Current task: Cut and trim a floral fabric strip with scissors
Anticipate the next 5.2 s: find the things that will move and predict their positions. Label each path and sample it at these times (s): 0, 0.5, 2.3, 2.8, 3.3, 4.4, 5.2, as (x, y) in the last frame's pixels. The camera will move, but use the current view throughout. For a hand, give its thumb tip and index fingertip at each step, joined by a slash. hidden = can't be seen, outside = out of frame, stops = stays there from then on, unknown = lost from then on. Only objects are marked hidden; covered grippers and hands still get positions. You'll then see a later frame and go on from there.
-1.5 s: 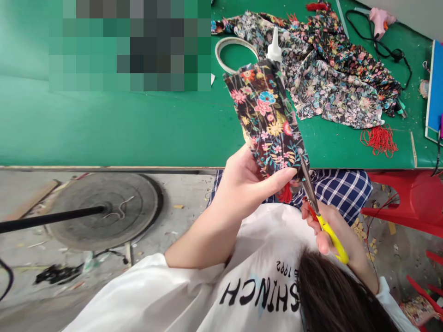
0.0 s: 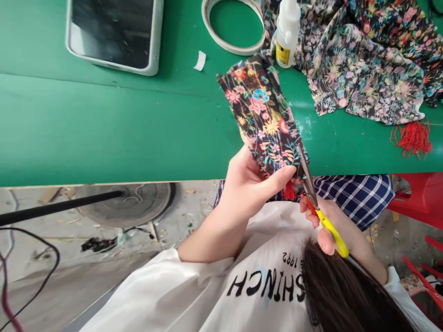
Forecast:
floral fabric strip with red tassel: (264, 122) (267, 124) (282, 131) (283, 130) (279, 132) (286, 139) (291, 143)
left hand: (299, 168)/(281, 156) (302, 174)/(286, 162) (300, 161)/(297, 151) (302, 160)/(297, 151) (299, 156)/(292, 145) (302, 164)/(295, 158) (305, 170)/(301, 158)
right hand: (300, 225)/(305, 214) (302, 233)/(311, 216) (301, 213)/(308, 214) (297, 220)/(309, 214) (304, 219)/(305, 213) (303, 210)/(309, 218) (298, 236)/(306, 218)

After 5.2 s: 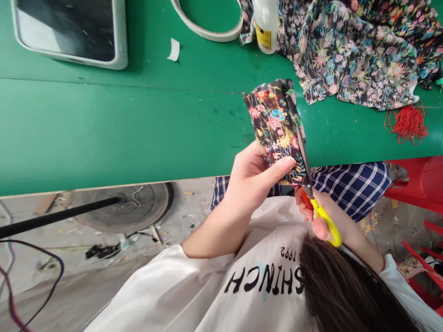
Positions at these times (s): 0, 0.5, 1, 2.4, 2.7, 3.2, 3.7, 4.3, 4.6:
floral fabric strip with red tassel: (278, 133) (286, 140) (288, 141) (287, 147) (288, 147) (289, 149) (293, 154) (296, 158) (296, 158)
left hand: (294, 161)/(290, 149) (308, 166)/(296, 165) (308, 168)/(297, 162) (302, 158)/(287, 137) (302, 159)/(289, 139) (304, 161)/(291, 140) (306, 166)/(294, 147) (310, 170)/(299, 149) (310, 169)/(300, 148)

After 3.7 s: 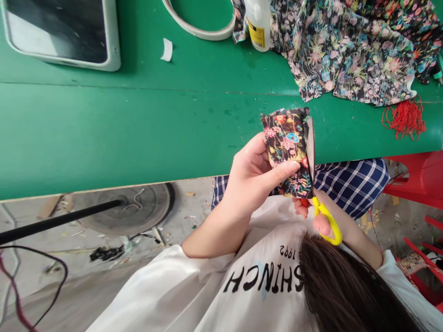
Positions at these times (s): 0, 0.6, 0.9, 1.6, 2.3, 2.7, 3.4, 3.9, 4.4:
floral fabric strip with red tassel: (288, 151) (291, 155) (291, 155) (295, 159) (295, 157) (293, 139) (266, 121) (269, 126) (270, 128)
scissors with yellow and red handles: (313, 186) (314, 186) (314, 185) (315, 181) (317, 177) (316, 163) (301, 166) (305, 167) (305, 167)
left hand: (301, 163)/(289, 145) (305, 167)/(294, 147) (305, 166)/(295, 146) (311, 170)/(301, 153) (312, 169)/(300, 151) (308, 146)/(297, 131) (284, 130)/(273, 117) (281, 141)/(272, 128) (282, 140)/(273, 125)
right hand: (290, 230)/(292, 202) (291, 222)/(286, 195) (300, 222)/(286, 196) unknown

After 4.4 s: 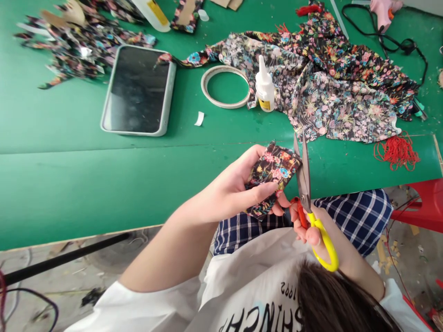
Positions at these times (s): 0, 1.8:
floral fabric strip with red tassel: (272, 177) (243, 151)
left hand: (281, 187)/(274, 174) (251, 162)/(246, 147)

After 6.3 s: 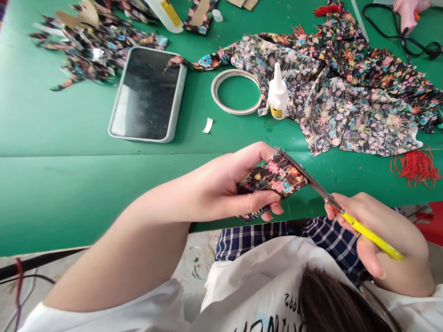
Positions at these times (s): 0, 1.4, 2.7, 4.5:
floral fabric strip with red tassel: (271, 183) (274, 185) (274, 189) (244, 144)
left hand: (275, 200)/(279, 189) (276, 203)/(280, 192) (278, 207)/(283, 199) (264, 142)/(265, 131)

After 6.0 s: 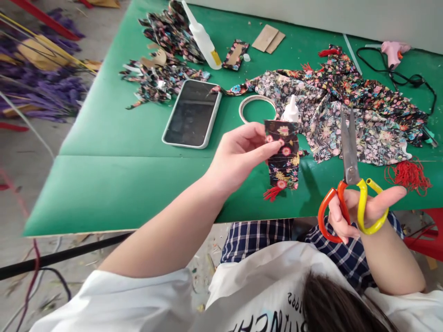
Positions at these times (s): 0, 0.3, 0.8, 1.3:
floral fabric strip with red tassel: (283, 155) (314, 205) (310, 201) (252, 195)
scissors with yellow and red handles: (352, 173) (357, 161) (358, 168) (340, 251)
left hand: (286, 149)/(275, 150) (305, 215)/(309, 223) (316, 215)/(310, 213) (276, 222)/(269, 217)
right hand: (403, 194)/(340, 219) (333, 203)/(334, 192) (316, 208)/(332, 195) (328, 308)/(328, 263)

